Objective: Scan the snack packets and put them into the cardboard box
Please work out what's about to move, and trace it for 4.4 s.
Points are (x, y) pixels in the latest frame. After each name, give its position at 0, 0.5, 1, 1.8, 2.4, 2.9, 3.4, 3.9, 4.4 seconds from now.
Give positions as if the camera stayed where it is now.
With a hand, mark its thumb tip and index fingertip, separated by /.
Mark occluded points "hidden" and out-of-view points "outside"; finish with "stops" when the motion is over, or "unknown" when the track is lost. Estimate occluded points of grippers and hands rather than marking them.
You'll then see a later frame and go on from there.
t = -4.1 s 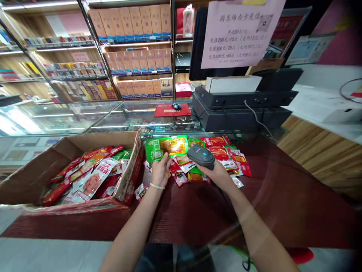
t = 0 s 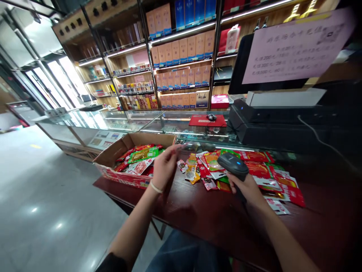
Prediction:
dark gray barcode scanner: (234, 165) (235, 166) (254, 160) (248, 162) (234, 167) (241, 163) (235, 165) (248, 161) (263, 159)
red and orange snack packet: (213, 161) (213, 161) (219, 161) (203, 154) (203, 151) (188, 138) (151, 146) hidden hidden
left hand: (177, 154)/(179, 147) (159, 154)/(162, 147) (219, 167)/(221, 161) (198, 152)/(196, 150) (196, 152)/(194, 148) (184, 143)/(182, 134) (151, 147)/(153, 141) (180, 149)/(183, 143) (234, 173)/(232, 163)
right hand: (226, 173)/(232, 183) (227, 172)/(233, 182) (245, 166)/(247, 172) (238, 168)/(242, 175) (228, 173)/(230, 170) (232, 170)/(238, 179) (226, 171)/(234, 183) (239, 167)/(245, 177) (252, 164)/(258, 171)

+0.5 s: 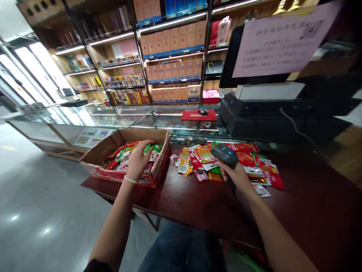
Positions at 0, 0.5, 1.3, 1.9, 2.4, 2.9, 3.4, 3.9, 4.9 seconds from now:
dark gray barcode scanner: (225, 156) (243, 150) (237, 153) (224, 158) (231, 154) (225, 156) (238, 151) (251, 148) (224, 157)
red and orange snack packet: (204, 154) (211, 153) (195, 147) (196, 144) (180, 131) (143, 141) hidden hidden hidden
small pink and white snack packet: hidden hidden hidden hidden hidden hidden hidden (218, 153) (195, 145)
left hand: (152, 149)/(154, 142) (211, 159)/(212, 153) (191, 145)/(188, 143) (189, 145)/(187, 141) (177, 136)/(174, 127) (143, 142)/(145, 136) (173, 143)/(176, 136) (225, 164)/(223, 154) (193, 149)/(191, 147)
right hand: (219, 163)/(224, 171) (235, 156)/(236, 162) (228, 158)/(232, 165) (220, 164)/(221, 161) (223, 161)/(228, 169) (218, 162)/(224, 173) (229, 157)/(234, 167) (241, 154)/(246, 161) (220, 164)/(222, 158)

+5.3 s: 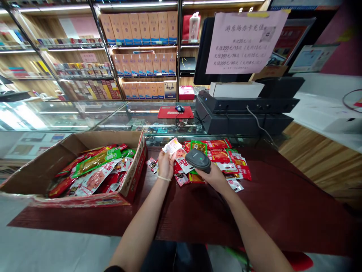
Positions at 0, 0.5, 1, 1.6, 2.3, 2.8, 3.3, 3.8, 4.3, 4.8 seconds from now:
dark gray barcode scanner: (199, 161) (202, 158) (206, 157) (212, 153) (223, 148) (221, 149) (215, 152) (198, 160) (198, 160) (204, 156)
small pink and white snack packet: (172, 147) (173, 138) (123, 143) hidden hidden hidden hidden hidden hidden hidden
small yellow snack packet: hidden hidden hidden hidden (192, 159) (194, 163) (174, 152) (171, 148) (172, 149) (166, 141)
left hand: (170, 151)/(167, 148) (169, 141)/(164, 142) (120, 136)/(119, 135) (149, 143)/(150, 140) (195, 166)/(194, 160) (195, 166)/(195, 164) (164, 151)/(166, 152) (169, 154)/(167, 150) (170, 152)/(167, 151) (161, 143)/(156, 142)
right hand: (195, 169)/(196, 162) (196, 167)/(201, 172) (199, 165)/(204, 174) (206, 160)/(209, 167) (217, 155)/(218, 161) (214, 156)/(216, 162) (208, 158)/(212, 168) (193, 168)/(197, 160) (194, 168)/(196, 165) (199, 164)/(203, 169)

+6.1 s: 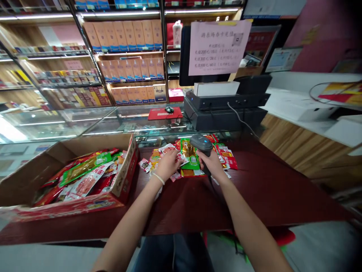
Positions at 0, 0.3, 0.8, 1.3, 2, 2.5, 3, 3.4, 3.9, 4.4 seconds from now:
dark gray barcode scanner: (201, 145) (202, 145) (200, 146) (193, 149) (198, 147) (196, 149) (193, 150) (202, 145) (207, 142) (201, 146)
white and red snack packet: (173, 153) (172, 153) (168, 150) (161, 147) (164, 145) (101, 138) (103, 155) stops
left hand: (183, 161)/(182, 152) (182, 169)/(183, 155) (159, 152)/(160, 149) (157, 150)/(156, 149) (162, 149)/(160, 148) (92, 146)/(91, 136) (106, 157)/(111, 153) (155, 152)/(158, 145) (185, 169)/(181, 153) (172, 162)/(177, 152)
right hand: (195, 151)/(199, 157) (196, 150)/(200, 158) (194, 151)/(199, 158) (189, 157)/(194, 157) (192, 154)/(198, 161) (189, 156)/(195, 163) (187, 158)/(192, 164) (195, 151)/(199, 158) (200, 148)/(203, 153) (195, 151)/(198, 156)

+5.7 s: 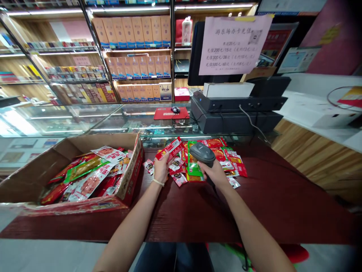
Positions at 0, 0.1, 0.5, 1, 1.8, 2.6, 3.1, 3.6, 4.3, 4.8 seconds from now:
dark gray barcode scanner: (203, 154) (204, 153) (206, 153) (205, 154) (228, 144) (230, 144) (221, 148) (206, 155) (203, 156) (209, 152)
red snack packet: (169, 150) (170, 148) (141, 135) (116, 157) (110, 154) stops
green snack packet: (193, 161) (193, 161) (193, 161) (193, 161) (198, 158) (195, 155) (170, 153) (171, 154) (173, 154) (137, 123)
left hand: (169, 152)/(168, 150) (172, 152)/(171, 149) (138, 146)/(139, 133) (115, 160)/(117, 150) (195, 158)/(196, 153) (197, 158)/(193, 150) (170, 155)/(170, 150) (169, 159)/(168, 155) (170, 159)/(170, 156) (122, 144)/(124, 133)
right hand: (196, 162)/(202, 166) (198, 160)/(204, 167) (199, 160)/(205, 168) (198, 161)/(203, 170) (220, 150)/(221, 155) (221, 149)/(224, 158) (213, 153)/(215, 161) (200, 162)/(204, 160) (197, 164)/(199, 160) (201, 159)/(206, 168)

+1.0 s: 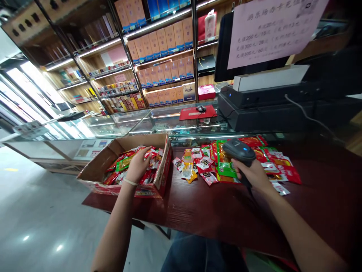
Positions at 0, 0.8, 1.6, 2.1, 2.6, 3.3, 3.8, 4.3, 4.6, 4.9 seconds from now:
dark gray barcode scanner: (239, 152) (270, 142) (273, 141) (260, 145) (241, 153) (236, 155) (244, 150) (245, 150) (248, 149) (253, 146)
green snack packet: (225, 159) (230, 158) (226, 154) (198, 151) (199, 153) (201, 153) (170, 123) (131, 150) (123, 157) (123, 157)
left hand: (151, 155)/(152, 148) (227, 157)/(227, 152) (229, 157)/(223, 149) (200, 153)/(198, 148) (198, 157)/(196, 154) (199, 157)/(198, 154) (160, 141)/(160, 132) (137, 152)/(139, 147) (159, 148)/(161, 142) (198, 153)/(200, 149)
right hand: (230, 160)/(238, 170) (258, 148)/(261, 154) (260, 147)/(264, 158) (250, 151)/(253, 160) (234, 161)/(238, 159) (230, 163)/(232, 159) (235, 157)/(242, 168) (235, 157)/(242, 168) (239, 155)/(245, 165) (244, 154)/(248, 163)

